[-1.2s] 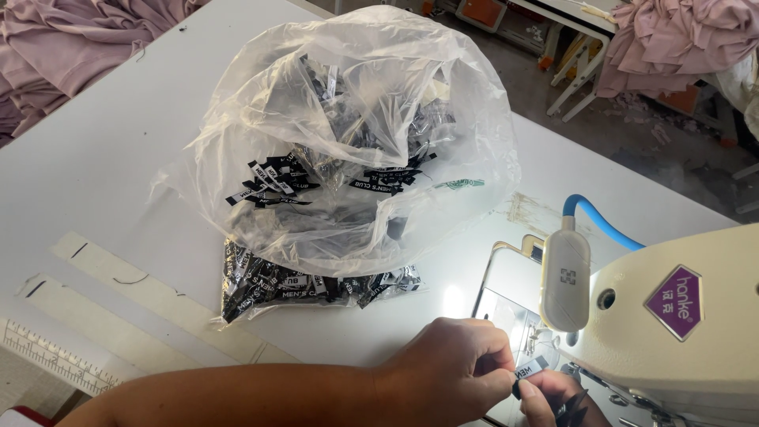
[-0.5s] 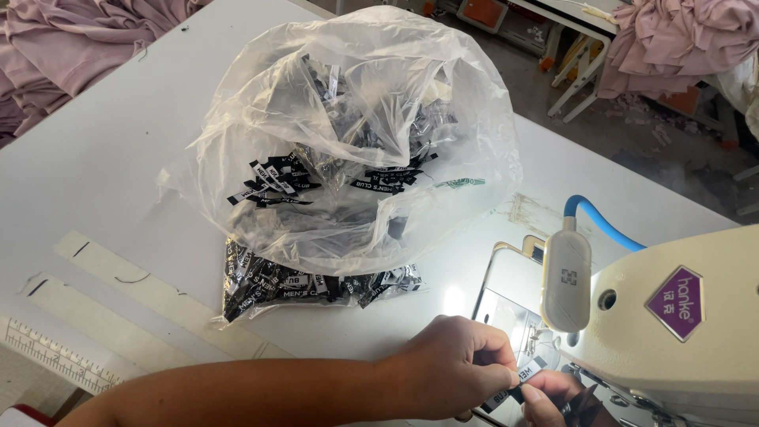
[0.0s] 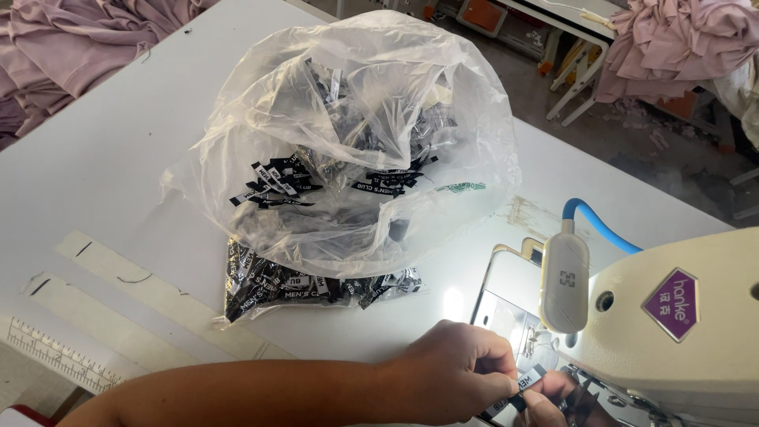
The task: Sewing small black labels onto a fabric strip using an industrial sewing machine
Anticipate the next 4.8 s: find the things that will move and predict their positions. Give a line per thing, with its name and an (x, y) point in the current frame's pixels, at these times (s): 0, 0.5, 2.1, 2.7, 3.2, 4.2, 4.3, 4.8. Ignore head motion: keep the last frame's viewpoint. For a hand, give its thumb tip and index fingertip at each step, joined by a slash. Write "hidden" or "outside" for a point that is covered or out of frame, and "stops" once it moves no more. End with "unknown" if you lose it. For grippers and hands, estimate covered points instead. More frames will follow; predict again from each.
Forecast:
small black woven label: (529, 380) (523, 394) (531, 385) (529, 397) (527, 400) (527, 402) (524, 398) (535, 377)
black thread snips: (576, 403) hidden (563, 409) (540, 401) (535, 400) (538, 399) (546, 399) (567, 395)
left hand: (499, 382)/(498, 395) (514, 379)/(510, 390) (524, 375)/(521, 386) (528, 383)/(519, 395) (526, 385)/(518, 397) (523, 382)/(517, 392) (522, 378)/(516, 390) (513, 377)/(507, 386)

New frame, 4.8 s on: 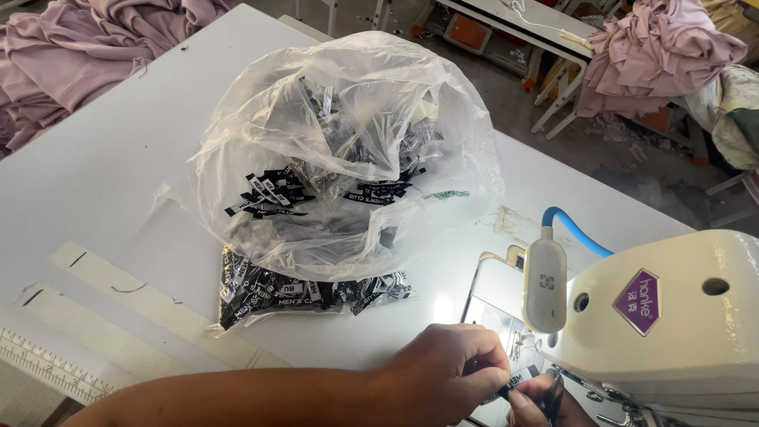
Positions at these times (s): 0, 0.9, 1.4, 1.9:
right hand: (516, 395)/(512, 404) (514, 397)/(514, 399) (519, 389)/(512, 399) (522, 385)/(519, 389)

